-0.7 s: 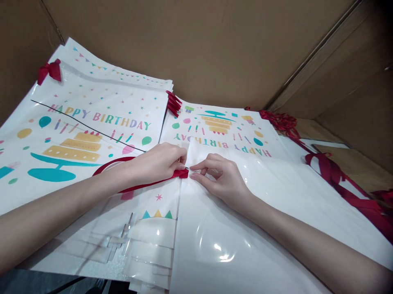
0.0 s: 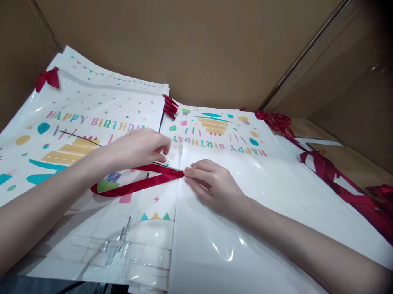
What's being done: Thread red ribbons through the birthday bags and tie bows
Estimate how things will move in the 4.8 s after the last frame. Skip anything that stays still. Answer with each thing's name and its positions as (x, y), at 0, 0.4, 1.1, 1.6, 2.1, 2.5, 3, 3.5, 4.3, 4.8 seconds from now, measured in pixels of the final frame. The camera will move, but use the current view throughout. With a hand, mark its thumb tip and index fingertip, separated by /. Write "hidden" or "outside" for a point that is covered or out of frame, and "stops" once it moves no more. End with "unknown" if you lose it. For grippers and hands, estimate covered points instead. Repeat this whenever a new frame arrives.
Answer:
thin black wire threading tool: (101, 145) (147, 161) (172, 166) (170, 166) (169, 165) hidden hidden hidden hidden hidden
red satin ribbon: (132, 187) (136, 192) (152, 174) (149, 166) (167, 173) (166, 168) (174, 171) (183, 172) (188, 173) (183, 194)
white plastic birthday bag: (255, 233) (256, 237) (256, 238) (258, 245) stops
left hand: (161, 158)/(161, 159) (137, 161)/(135, 161) (170, 165)/(165, 167) (119, 153)/(123, 156) (165, 163)/(161, 168) (139, 156)/(144, 163) (152, 164)/(152, 168) (165, 169)/(164, 171) (179, 164)/(179, 171) (178, 161)/(175, 166)
right hand: (189, 177)/(184, 181) (187, 186)/(175, 181) (185, 188)/(174, 178) (185, 188)/(175, 176) (186, 189)/(176, 159) (186, 189)/(177, 159) (185, 188)/(176, 159) (187, 187)/(178, 153) (186, 187)/(179, 152) (185, 183)/(176, 157)

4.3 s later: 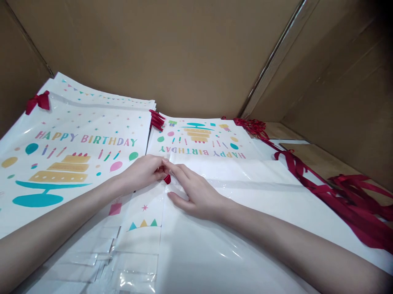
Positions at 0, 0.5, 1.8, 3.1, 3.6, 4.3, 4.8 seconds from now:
thin black wire threading tool: hidden hidden hidden outside hidden (255, 143) (224, 157)
red satin ribbon: (167, 179) (162, 197) stops
white plastic birthday bag: (239, 237) (239, 237) (239, 237) (225, 253) (222, 255) (225, 249) (220, 237)
left hand: (166, 173)/(166, 179) (164, 169)/(162, 175) (202, 194)/(197, 175) (190, 205)/(187, 177) (191, 207)/(187, 179) (191, 207)/(188, 183) (159, 179)/(160, 166)
right hand: (172, 193)/(162, 161) (170, 190)/(161, 166) (289, 182)/(289, 191) (380, 171)/(382, 184) unknown

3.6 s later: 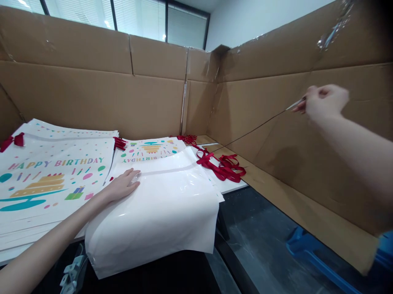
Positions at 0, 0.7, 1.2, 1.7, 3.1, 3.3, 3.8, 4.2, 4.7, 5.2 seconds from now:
thin black wire threading tool: (252, 131) (168, 145) (162, 157) stops
red satin ribbon: (112, 179) (112, 179) (112, 179) (202, 167) stops
white plastic birthday bag: (160, 204) (163, 202) (161, 198) (161, 200) hidden (151, 206) stops
left hand: (140, 181)/(140, 172) (140, 182)/(141, 174) (120, 170)/(122, 167) (119, 175)/(116, 171) unknown
right hand: (326, 76)/(313, 92) (204, 135)/(203, 137) (194, 157)/(191, 155) (200, 169)/(204, 168) (208, 169)/(207, 168) stops

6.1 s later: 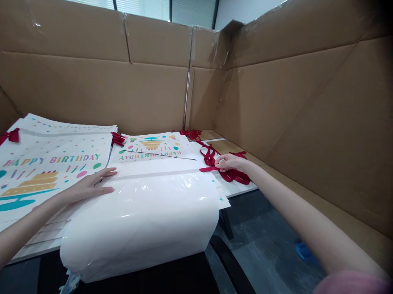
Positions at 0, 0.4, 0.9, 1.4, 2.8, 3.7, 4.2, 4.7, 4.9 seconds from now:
red satin ribbon: (208, 169) (208, 169) (208, 169) (201, 161) stops
red satin ribbon: hidden hidden hidden hidden (218, 156) (214, 147) (154, 128) (91, 164) (100, 167)
white plastic birthday bag: (150, 208) (150, 208) (150, 208) (151, 208) (138, 210) stops
left hand: (114, 187)/(118, 172) (114, 188)/(118, 173) (113, 187)/(118, 173) (112, 187)/(116, 172) (218, 161)/(219, 162) (204, 136)/(205, 139) (109, 112)/(107, 112) (50, 125)/(49, 125) (97, 145)/(85, 152)
right hand: (216, 169)/(217, 166) (216, 168)/(217, 165) (213, 164)/(215, 162) (179, 194)/(172, 175) (219, 158)/(215, 160) (224, 161)/(219, 161) (230, 158)/(223, 155) (222, 156)/(218, 149) (194, 147)/(189, 143)

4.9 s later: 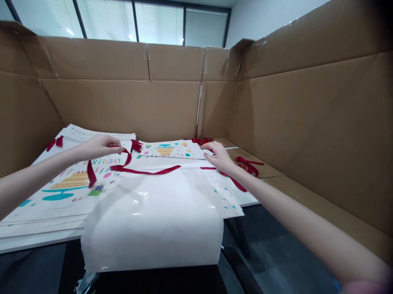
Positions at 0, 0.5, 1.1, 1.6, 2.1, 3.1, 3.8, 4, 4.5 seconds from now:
red satin ribbon: (126, 169) (142, 169) (159, 180) (167, 183) (174, 168) (191, 170) (199, 167) (197, 167) (208, 169)
left hand: (125, 150)/(116, 156) (130, 166)/(116, 172) (119, 192)/(119, 196) unknown
right hand: (206, 155)/(202, 150) (154, 171)/(156, 179) (192, 173)/(196, 178) (202, 173)/(202, 178) (233, 155)/(239, 160) (158, 179)/(163, 186) (181, 176)/(181, 181) (177, 179)/(179, 185) (177, 177)/(179, 183)

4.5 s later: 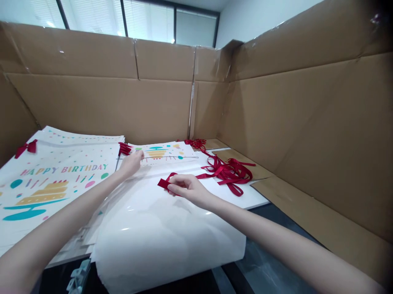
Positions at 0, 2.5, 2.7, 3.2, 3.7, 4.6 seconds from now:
thin black wire threading tool: (161, 157) outside outside outside outside outside
red satin ribbon: (201, 176) (187, 182) (179, 183) (179, 185) (178, 185) (174, 187)
right hand: (167, 187)/(169, 193) (140, 182)/(142, 186) (121, 193)/(124, 199) (125, 197)/(125, 205) (119, 200)/(122, 201) (116, 206)/(119, 208)

